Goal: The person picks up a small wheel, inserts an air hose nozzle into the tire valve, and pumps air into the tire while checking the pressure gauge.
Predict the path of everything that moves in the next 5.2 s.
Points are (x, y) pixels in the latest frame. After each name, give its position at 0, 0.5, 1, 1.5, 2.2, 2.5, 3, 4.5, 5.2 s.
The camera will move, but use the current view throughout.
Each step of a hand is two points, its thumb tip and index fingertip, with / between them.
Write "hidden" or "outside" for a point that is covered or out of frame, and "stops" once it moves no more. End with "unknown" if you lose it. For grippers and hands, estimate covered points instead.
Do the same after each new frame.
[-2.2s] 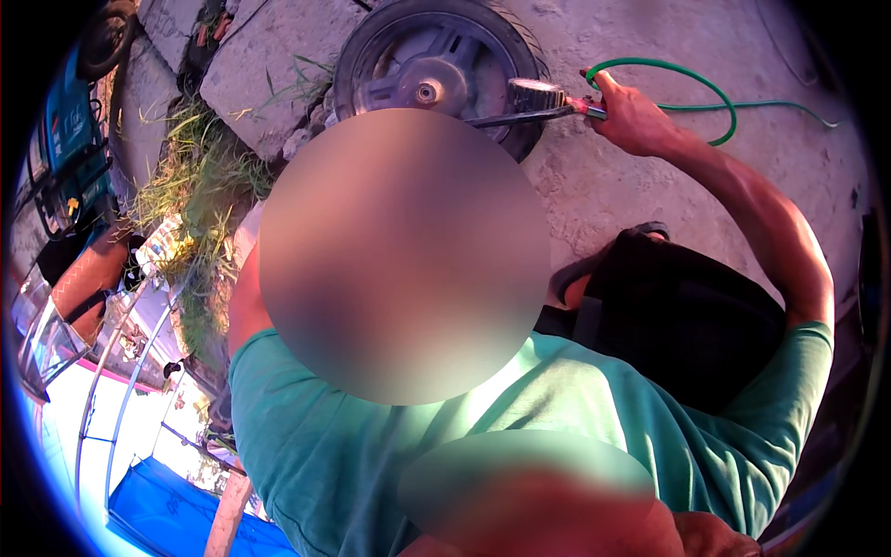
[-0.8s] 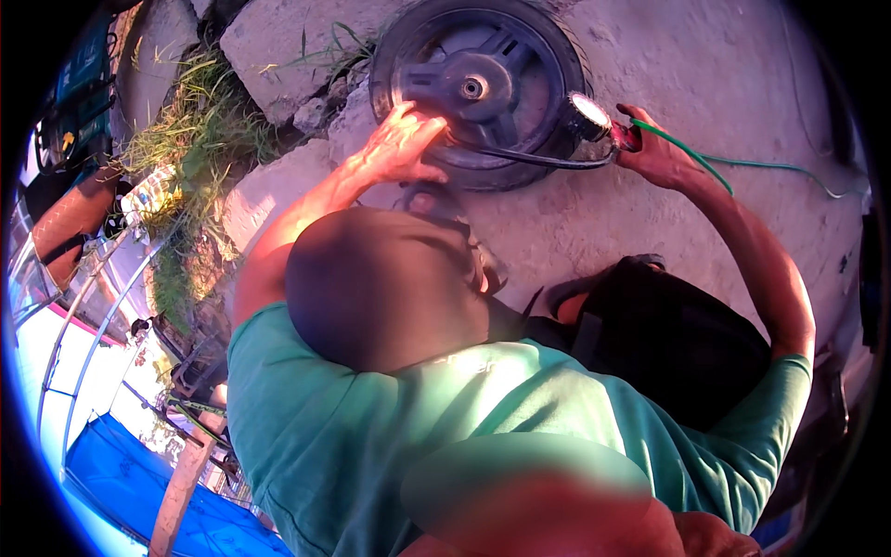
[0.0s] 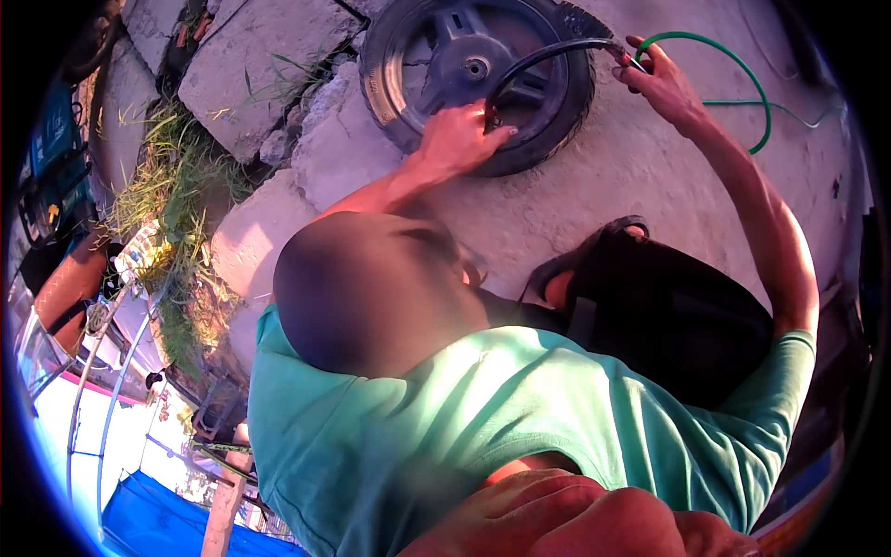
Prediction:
red tire inflator with gauge and hose: (615, 50) (584, 118) (528, 106) (509, 111) (505, 113) (505, 110) (511, 107) (581, 117) (581, 115)
left hand: (512, 136)/(491, 117) (487, 128)/(480, 115) (474, 134)/(474, 117) (480, 137)/(476, 123) (482, 134)/(478, 122) (487, 135)/(479, 116) (483, 130)/(480, 115) (488, 130)/(482, 119) (491, 135)/(483, 117)
right hand: (617, 70)/(626, 42) (581, 138)/(574, 127) (519, 119)/(515, 116) (499, 120)/(488, 124) (501, 124)/(491, 121) (502, 122)/(493, 117) (503, 122)/(489, 117) (568, 135)/(574, 124) (564, 141)/(571, 120)

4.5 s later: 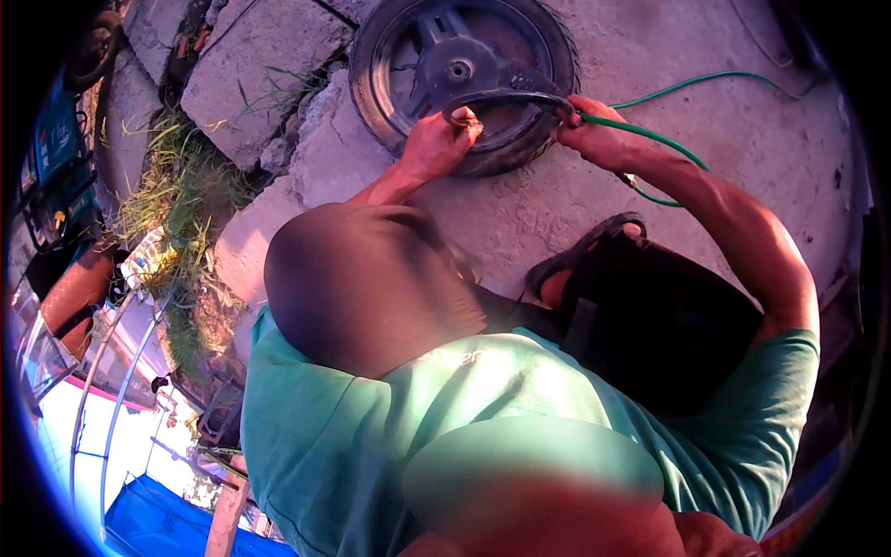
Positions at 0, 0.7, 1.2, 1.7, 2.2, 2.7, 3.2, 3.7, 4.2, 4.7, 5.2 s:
small wheel with black tire: (462, 74) (462, 74) (462, 74) (462, 74) (462, 74) (462, 74) (462, 74) (465, 76) (478, 74) (522, 60) (532, 60)
red tire inflator with gauge and hose: (568, 111) (568, 110) (569, 104) (566, 107) (564, 100) (567, 103) (610, 116) (637, 107) (649, 98) stops
left hand: (476, 129)/(470, 118) (479, 134)/(471, 117) (480, 132)/(473, 117) (477, 136)/(477, 122) (477, 134)/(477, 121) (480, 136)/(477, 119) (358, 84)/(339, 77) (320, 73)/(356, 68) (337, 35)/(415, 40) outside outside
right hand: (555, 131)/(563, 120) (552, 136)/(559, 116) (554, 128)/(555, 103) (553, 127)/(552, 102) (552, 116)/(555, 111) (551, 116)/(557, 110) (607, 133)/(603, 94) (657, 168)/(669, 117) (596, 173)/(586, 142) (564, 139)/(565, 112) (566, 151)/(565, 127)

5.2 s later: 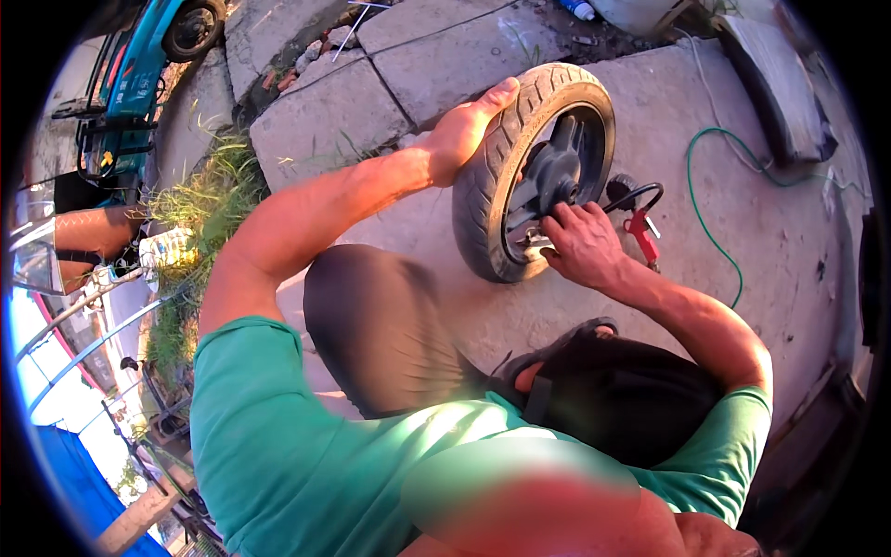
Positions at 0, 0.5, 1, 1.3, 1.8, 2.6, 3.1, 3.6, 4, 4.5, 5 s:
small wheel with black tire: (536, 173) (509, 164) (497, 186) stops
red tire inflator with gauge and hose: (636, 220) (636, 220) (632, 224) (629, 225) (613, 233) (608, 224) (602, 223) (597, 224) stops
left hand: (508, 75)/(541, 120) (432, 81)/(465, 111) (441, 177)/(426, 166) (514, 239)/(511, 218) (512, 239)/(508, 228) (504, 238)/(502, 226) (498, 244)/(505, 230) stops
right hand: (553, 250)/(554, 230) (577, 242)/(562, 224) (615, 257)/(626, 251) (621, 238)/(636, 235) (617, 244)/(624, 234) (614, 233)/(626, 245) (609, 224)/(619, 231) (603, 226)/(614, 230) stops

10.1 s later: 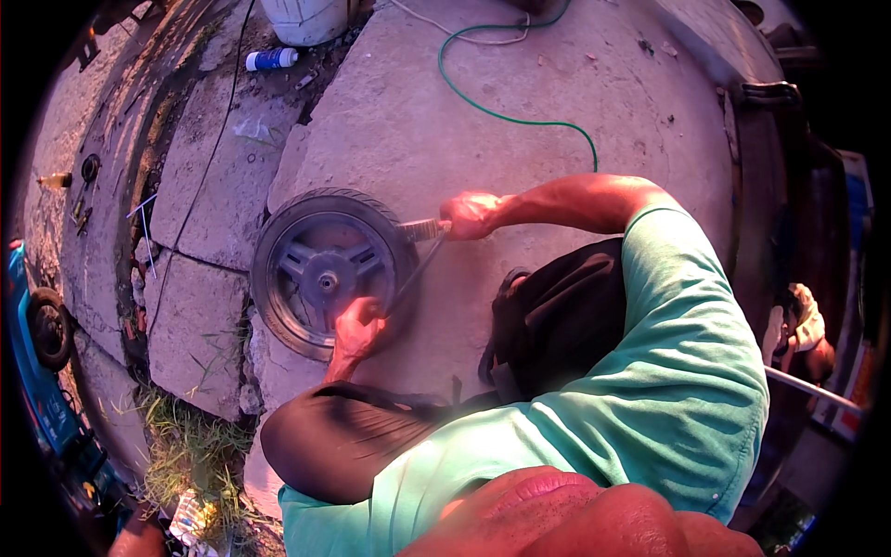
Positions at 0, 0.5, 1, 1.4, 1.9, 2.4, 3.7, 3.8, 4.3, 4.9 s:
red tire inflator with gauge and hose: (441, 227) (448, 222) (445, 220) (448, 219) (448, 208) hidden (427, 222) (428, 220) (425, 225) (418, 230)
left hand: (385, 316)/(377, 302) (385, 311)/(370, 295) (379, 306)/(369, 295) (378, 304)/(371, 295) (385, 309)/(372, 292) (379, 314)/(373, 283) (377, 308)/(376, 285) (379, 308)/(377, 286) (391, 302)/(379, 291) (394, 296)/(382, 285)
right hand: (444, 230)/(453, 224) (451, 227)/(458, 220) (453, 227)/(457, 219) (452, 227)/(454, 218) (464, 226)/(458, 210) (377, 273)/(351, 263) (383, 296)/(381, 291) (386, 293)/(383, 286) (388, 295)/(375, 290) (380, 310)/(359, 298)

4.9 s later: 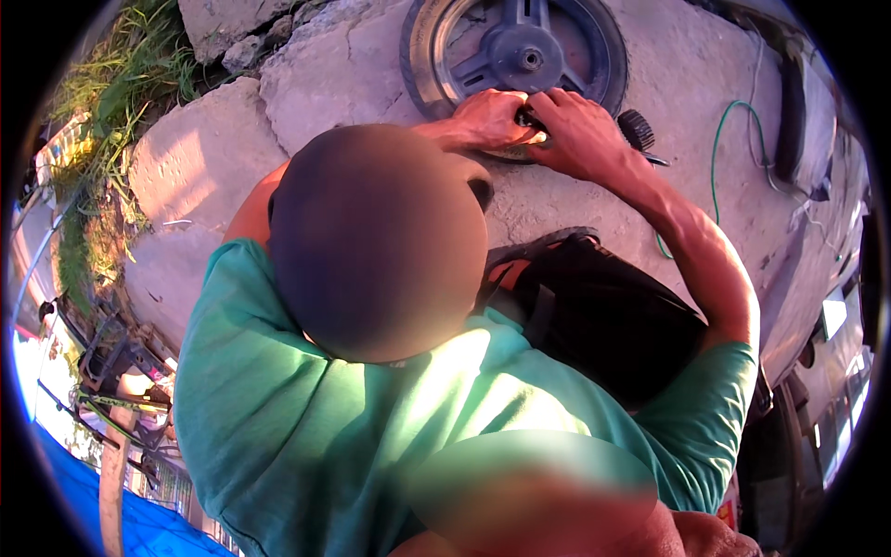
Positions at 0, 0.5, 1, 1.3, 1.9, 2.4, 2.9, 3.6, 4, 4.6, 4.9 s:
left hand: (541, 138)/(530, 114) (531, 134)/(519, 111) stops
right hand: (541, 138)/(540, 108) (648, 185)/(657, 174) (636, 155)/(642, 159) (631, 158)/(640, 161) stops

